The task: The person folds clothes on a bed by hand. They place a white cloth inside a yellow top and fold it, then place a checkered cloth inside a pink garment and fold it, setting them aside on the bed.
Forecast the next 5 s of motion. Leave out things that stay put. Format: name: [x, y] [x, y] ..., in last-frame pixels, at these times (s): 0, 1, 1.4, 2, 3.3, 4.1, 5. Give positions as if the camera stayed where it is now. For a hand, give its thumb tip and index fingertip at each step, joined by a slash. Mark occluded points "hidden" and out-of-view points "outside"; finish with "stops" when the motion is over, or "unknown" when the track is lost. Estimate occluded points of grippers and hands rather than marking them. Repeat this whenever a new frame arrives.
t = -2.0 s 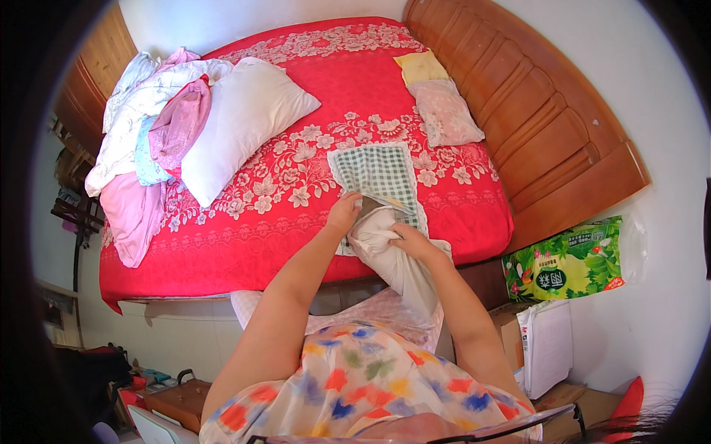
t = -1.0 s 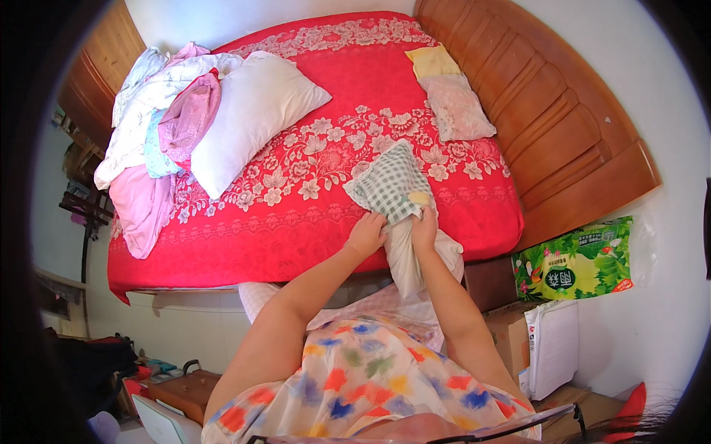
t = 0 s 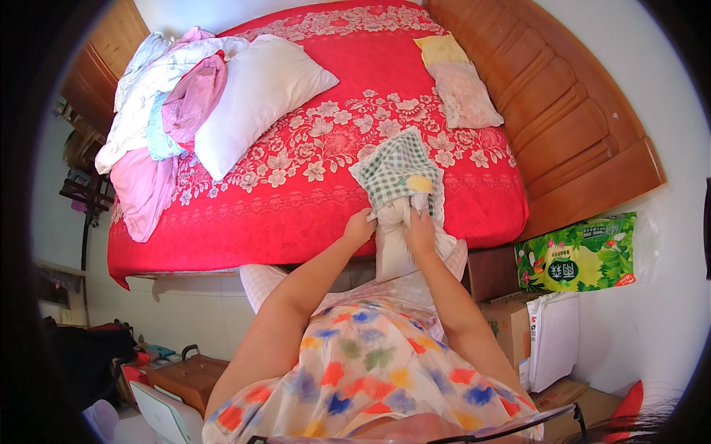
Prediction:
green checkered pillowcase: [398, 178] [392, 172] [394, 175] [387, 177] [382, 188] [359, 172] [344, 179]
small off-white pillow insert: [399, 231] [385, 225] [389, 231] [392, 231] [385, 237] [358, 217] [358, 224]
left hand: [374, 219]/[372, 211] [365, 203]/[361, 195] [385, 212]/[383, 207] [377, 226]/[369, 208] [367, 227]/[366, 222] [332, 183]/[347, 183] [349, 218]/[348, 209]
right hand: [404, 226]/[413, 206] [379, 227]/[392, 203] [379, 226]/[390, 203] [411, 195]/[410, 186] [398, 213]/[400, 204] [338, 194]/[343, 181] [382, 214]/[382, 201]

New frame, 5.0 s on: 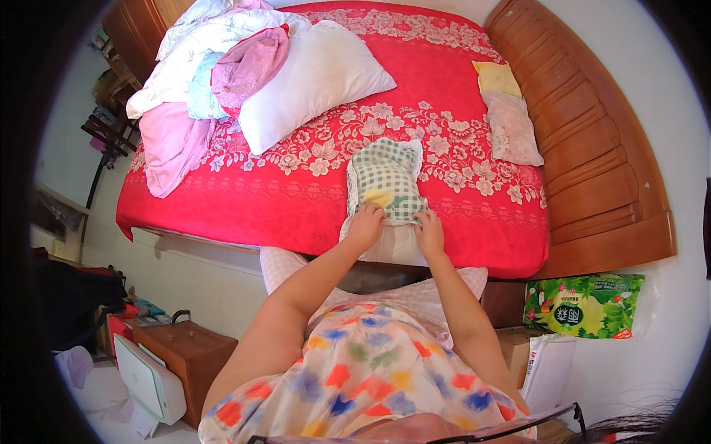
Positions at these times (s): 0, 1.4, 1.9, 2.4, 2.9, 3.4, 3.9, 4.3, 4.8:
green checkered pillowcase: [384, 184] [389, 198] [388, 206] [385, 210] [389, 207] [335, 162] [395, 164] [402, 173] [402, 173]
small off-white pillow insert: [389, 231] [383, 247] [380, 256] [385, 265] [390, 264] [345, 221] [365, 197] [389, 209] [400, 209]
left hand: [382, 224]/[383, 215] [360, 230]/[362, 221] [360, 224]/[348, 209] [369, 225]/[362, 221] [372, 213]/[372, 209] [338, 157]/[333, 150] [409, 191]/[409, 179] [366, 217]/[353, 193] [391, 229]/[388, 201]
right hand: [414, 226]/[417, 213] [406, 241]/[399, 229] [394, 253]/[398, 236] [394, 252]/[399, 247] [397, 250]/[403, 233] [373, 215]/[381, 195] [409, 218]/[415, 208] [427, 223]/[433, 211] [435, 223]/[442, 219]

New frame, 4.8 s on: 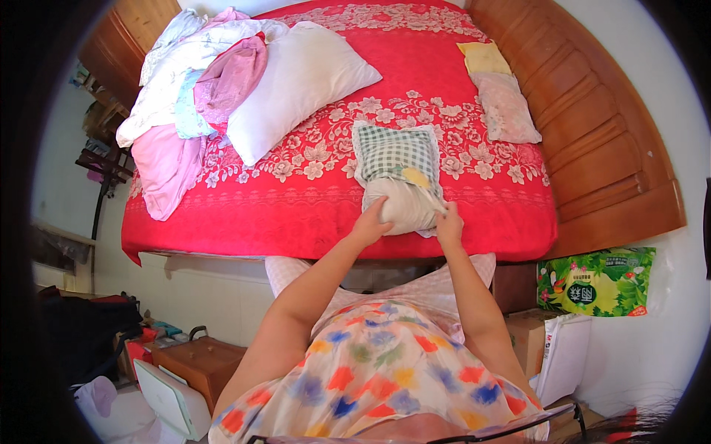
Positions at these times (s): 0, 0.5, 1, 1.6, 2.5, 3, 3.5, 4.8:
green checkered pillowcase: [398, 165] [399, 171] [400, 171] [396, 166] [397, 179] [394, 183] [394, 184] [392, 177]
small off-white pillow insert: [399, 203] [402, 204] [400, 204] [416, 182] [399, 208] [398, 219] [402, 221] [392, 194]
left hand: [393, 225]/[386, 196] [399, 227]/[393, 209] [386, 215]/[375, 201] [392, 197]/[393, 198] [373, 195]/[371, 190] [365, 219]/[363, 212] [382, 245]/[382, 225] [378, 186]/[381, 177]
right hand: [437, 213]/[444, 209] [407, 230]/[413, 205] [413, 225]/[420, 204] [434, 183]/[442, 172] [390, 244]/[398, 223] [392, 237]/[397, 222] [423, 227]/[431, 212] [416, 211]/[411, 200]

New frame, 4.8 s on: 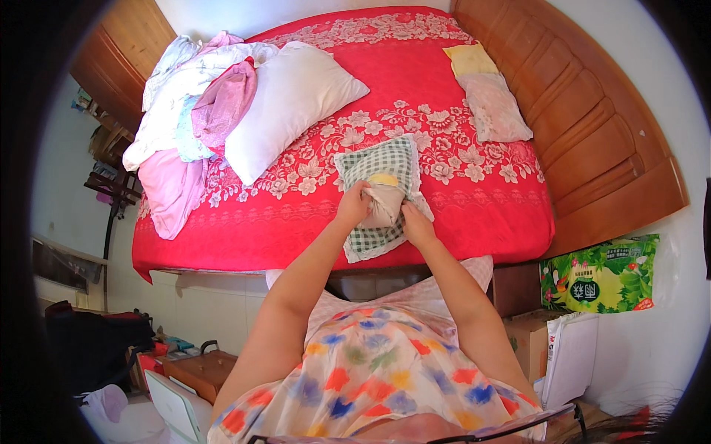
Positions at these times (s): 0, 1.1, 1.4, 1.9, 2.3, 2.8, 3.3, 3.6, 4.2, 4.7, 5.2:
green checkered pillowcase: [381, 188] [380, 192] [380, 191] [381, 194] [385, 198] [385, 200] [384, 197] [382, 198] [386, 198] stops
small off-white pillow insert: [382, 204] [389, 204] [384, 201] [389, 208] [386, 214] [393, 218] [389, 210] [389, 215] hidden hidden hidden
left hand: [368, 198]/[370, 189] [389, 221]/[391, 208] [390, 234]/[386, 211] [387, 238]/[385, 225] [385, 244]/[382, 233] [371, 234]/[371, 228] [363, 221]/[360, 216] [372, 223]/[369, 215] [375, 235]/[381, 230] [367, 234]/[364, 226] [372, 211]/[369, 210]
right hand: [407, 219]/[401, 208] [402, 230]/[405, 225] [399, 223]/[399, 217] [409, 235]/[417, 224] [414, 234]/[410, 225] [420, 225]/[424, 221] [419, 213]/[421, 205] [406, 210]/[406, 200] [410, 228]/[410, 224] [409, 237]/[409, 233] [392, 232]/[395, 214]

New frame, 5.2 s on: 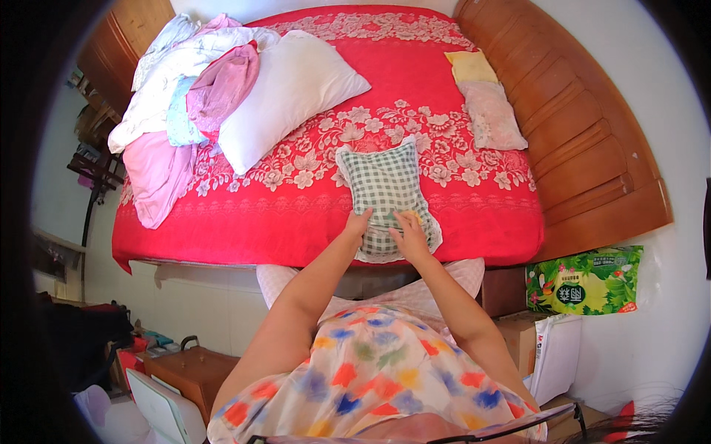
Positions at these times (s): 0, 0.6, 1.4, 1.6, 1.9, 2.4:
green checkered pillowcase: [387, 200] [343, 171] [367, 209] stops
left hand: [370, 208]/[366, 207] [364, 181]/[353, 166] [344, 222]/[337, 216] [348, 225]/[343, 223] [345, 227]/[340, 224] [340, 225]/[336, 221]
right hand: [391, 231]/[395, 213] [384, 202]/[383, 191] [383, 206]/[386, 196] [372, 200]/[374, 193] [371, 213]/[374, 210] [386, 222]/[388, 218]

